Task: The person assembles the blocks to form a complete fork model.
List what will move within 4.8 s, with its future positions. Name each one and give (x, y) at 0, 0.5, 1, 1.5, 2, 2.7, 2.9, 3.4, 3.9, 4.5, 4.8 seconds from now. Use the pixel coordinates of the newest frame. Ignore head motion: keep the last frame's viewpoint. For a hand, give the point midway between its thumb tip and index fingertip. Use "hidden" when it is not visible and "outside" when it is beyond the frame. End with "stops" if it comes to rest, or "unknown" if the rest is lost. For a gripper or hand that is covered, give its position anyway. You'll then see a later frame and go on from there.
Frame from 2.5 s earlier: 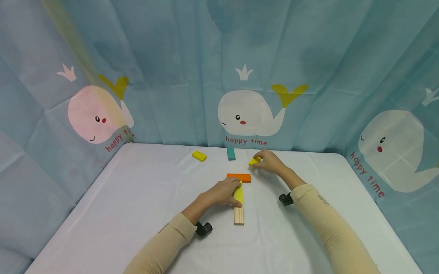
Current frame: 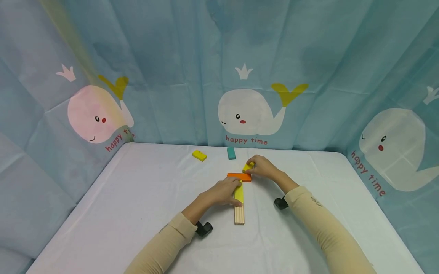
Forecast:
right hand: (242, 170) (243, 170) (243, 170) (243, 170) (243, 170) (243, 170) (244, 168) (239, 161) (234, 156) (227, 156) (224, 155)

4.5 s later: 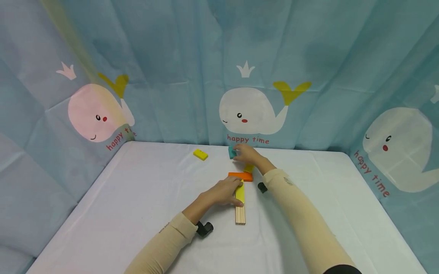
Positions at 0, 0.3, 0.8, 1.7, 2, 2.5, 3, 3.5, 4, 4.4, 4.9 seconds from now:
small teal block: (233, 152) (232, 153) (233, 153) (232, 153) (232, 153) (233, 151) (234, 151) (235, 152) (236, 154) (237, 157) (239, 160)

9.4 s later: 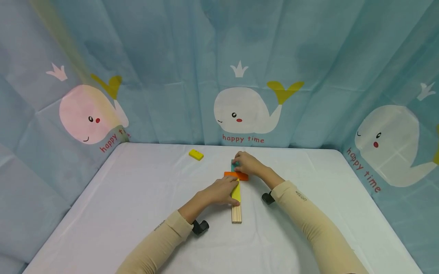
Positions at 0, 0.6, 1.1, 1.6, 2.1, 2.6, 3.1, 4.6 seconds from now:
left hand: (235, 195) (236, 196) (232, 196) (229, 194) (219, 183) (207, 171) (200, 165) (193, 155)
right hand: (229, 168) (229, 168) (232, 172) (234, 182) (232, 191) (231, 195) stops

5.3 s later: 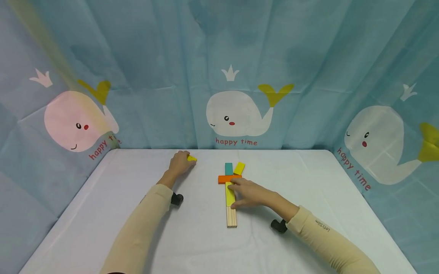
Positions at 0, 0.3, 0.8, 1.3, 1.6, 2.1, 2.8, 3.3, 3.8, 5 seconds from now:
small yellow block: (190, 158) (190, 158) (190, 158) (190, 158) (190, 158) (192, 158) (201, 159) (205, 160) (211, 163) (215, 165)
left hand: (187, 158) (186, 158) (186, 158) (186, 159) (187, 159) (188, 159) (197, 159) (202, 161) (208, 163) (213, 166)

